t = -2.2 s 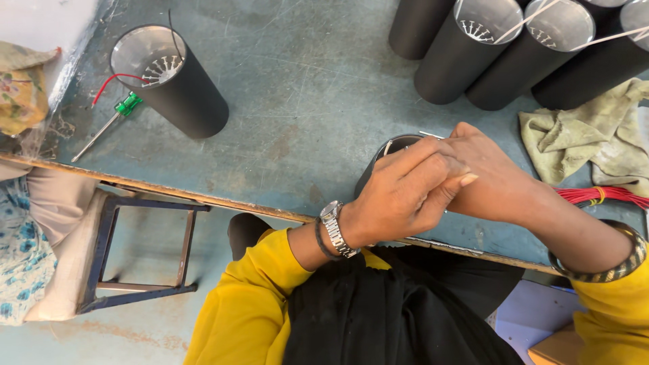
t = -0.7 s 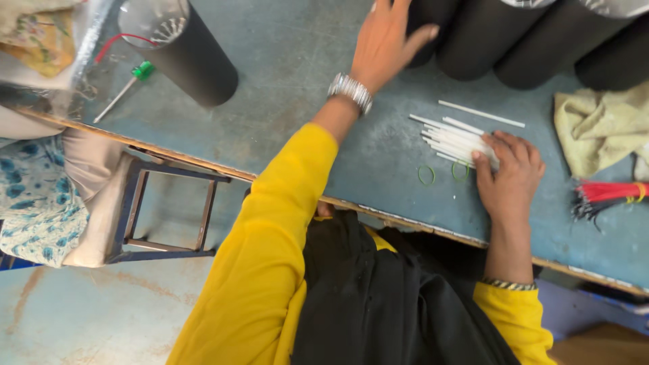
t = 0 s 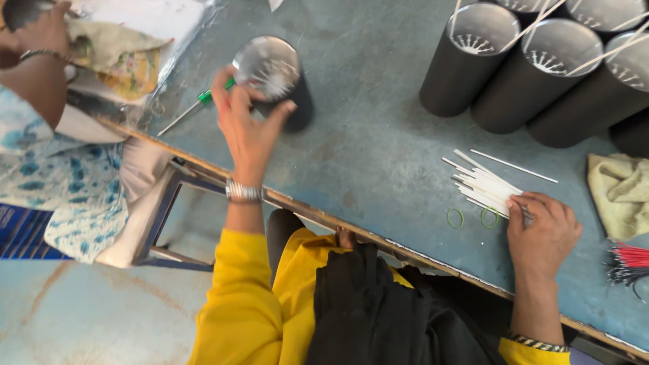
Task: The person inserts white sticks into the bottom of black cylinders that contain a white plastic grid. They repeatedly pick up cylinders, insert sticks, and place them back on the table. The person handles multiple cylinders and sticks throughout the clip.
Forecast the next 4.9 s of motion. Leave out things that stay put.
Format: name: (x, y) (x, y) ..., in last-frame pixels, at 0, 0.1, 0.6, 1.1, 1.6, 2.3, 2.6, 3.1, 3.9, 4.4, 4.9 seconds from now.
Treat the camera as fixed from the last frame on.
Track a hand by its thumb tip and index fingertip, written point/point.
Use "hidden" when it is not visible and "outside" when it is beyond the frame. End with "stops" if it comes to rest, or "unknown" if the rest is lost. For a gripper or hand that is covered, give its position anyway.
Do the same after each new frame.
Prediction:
black cylinder with white grid: (274, 83) (337, 108) (413, 191) (391, 197) (391, 197) (401, 193) (415, 192) (418, 190) (429, 195) (417, 195) (400, 205)
thin white stick: hidden hidden (576, 193) (547, 223) (554, 205) (527, 197) (557, 190) (562, 189) (579, 173) (501, 173) (441, 175)
left hand: (294, 105)/(258, 97) (340, 144)/(305, 129) (378, 199)/(361, 179) (355, 193)/(370, 190) (375, 196)/(376, 189) (391, 206)/(391, 201) (415, 208)/(413, 204) (418, 208)/(416, 205) (438, 184)/(432, 181) (411, 184)/(402, 167) (392, 182)/(389, 173)
right hand: (513, 207)/(516, 207) (515, 207)/(519, 211) (557, 216)/(568, 207) (521, 228)/(531, 214) (495, 218)/(498, 206) (442, 210)/(456, 196) (471, 206)/(488, 193) (477, 204)/(495, 193) (479, 173)/(505, 165) (467, 189)/(476, 182) (429, 183)/(435, 174)

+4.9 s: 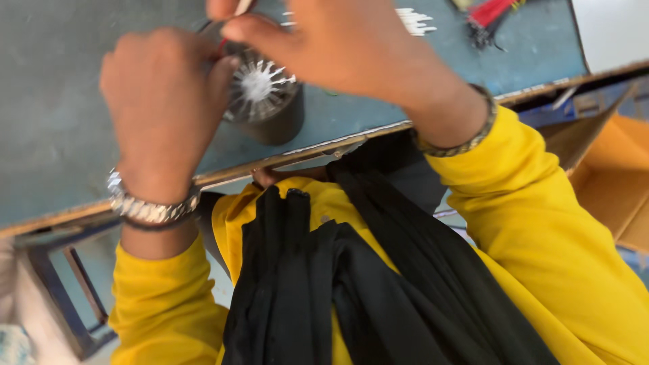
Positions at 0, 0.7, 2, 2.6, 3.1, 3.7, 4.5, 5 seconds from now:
black cylinder with white grid: (259, 91) (235, 106) (249, 84) (254, 93) (229, 107) (277, 102) (240, 58) (244, 55)
thin white stick: (244, 6) (150, 52) (199, 71) (187, 61) (176, 53) (163, 23) stops
left hand: (229, 70)/(216, 61) (198, 93)/(195, 57) (219, 89)/(186, 62) (205, 40)/(186, 47) (143, 26)/(127, 43) (290, 28)/(282, 27) (298, 84)/(289, 84) (309, 80)/(300, 81)
right hand: (249, 34)/(246, 16) (226, 71)/(222, 64) (230, 77)/(235, 70) (232, 78)/(226, 64) (188, 83)/(200, 82) (355, 37)/(356, 13) outside outside

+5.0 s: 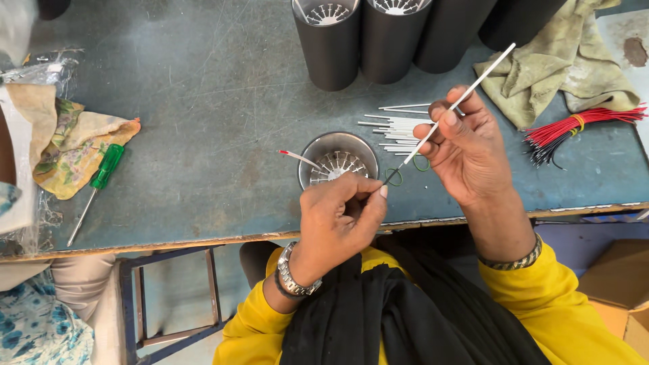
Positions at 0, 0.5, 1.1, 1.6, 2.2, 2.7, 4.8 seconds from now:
black cylinder with white grid: (338, 166) (338, 167) (343, 196) (334, 209) (337, 180) (348, 170) hidden
thin white stick: (459, 103) (463, 100) (365, 129) (302, 172) (350, 182) (376, 167) hidden
left hand: (382, 189)/(375, 189) (382, 187)/(376, 186) (338, 188)/(325, 178) (331, 195)/(331, 173) (325, 203)/(328, 187) (376, 213)/(366, 199) unknown
right hand: (449, 115)/(453, 99) (448, 114)/(451, 103) (356, 175)/(363, 166) (338, 201)/(341, 185) (348, 187)/(357, 184) (370, 185)/(373, 174) unknown

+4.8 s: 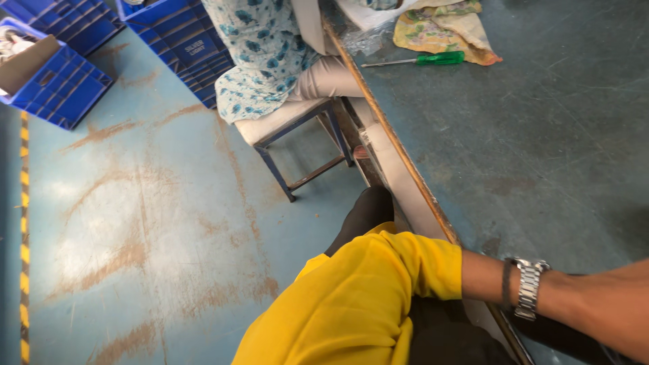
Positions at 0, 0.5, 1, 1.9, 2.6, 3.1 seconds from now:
black cylinder with white grid: hidden (636, 345) (636, 228) outside outside outside
thin white stick: hidden hidden (619, 196) outside hidden hidden

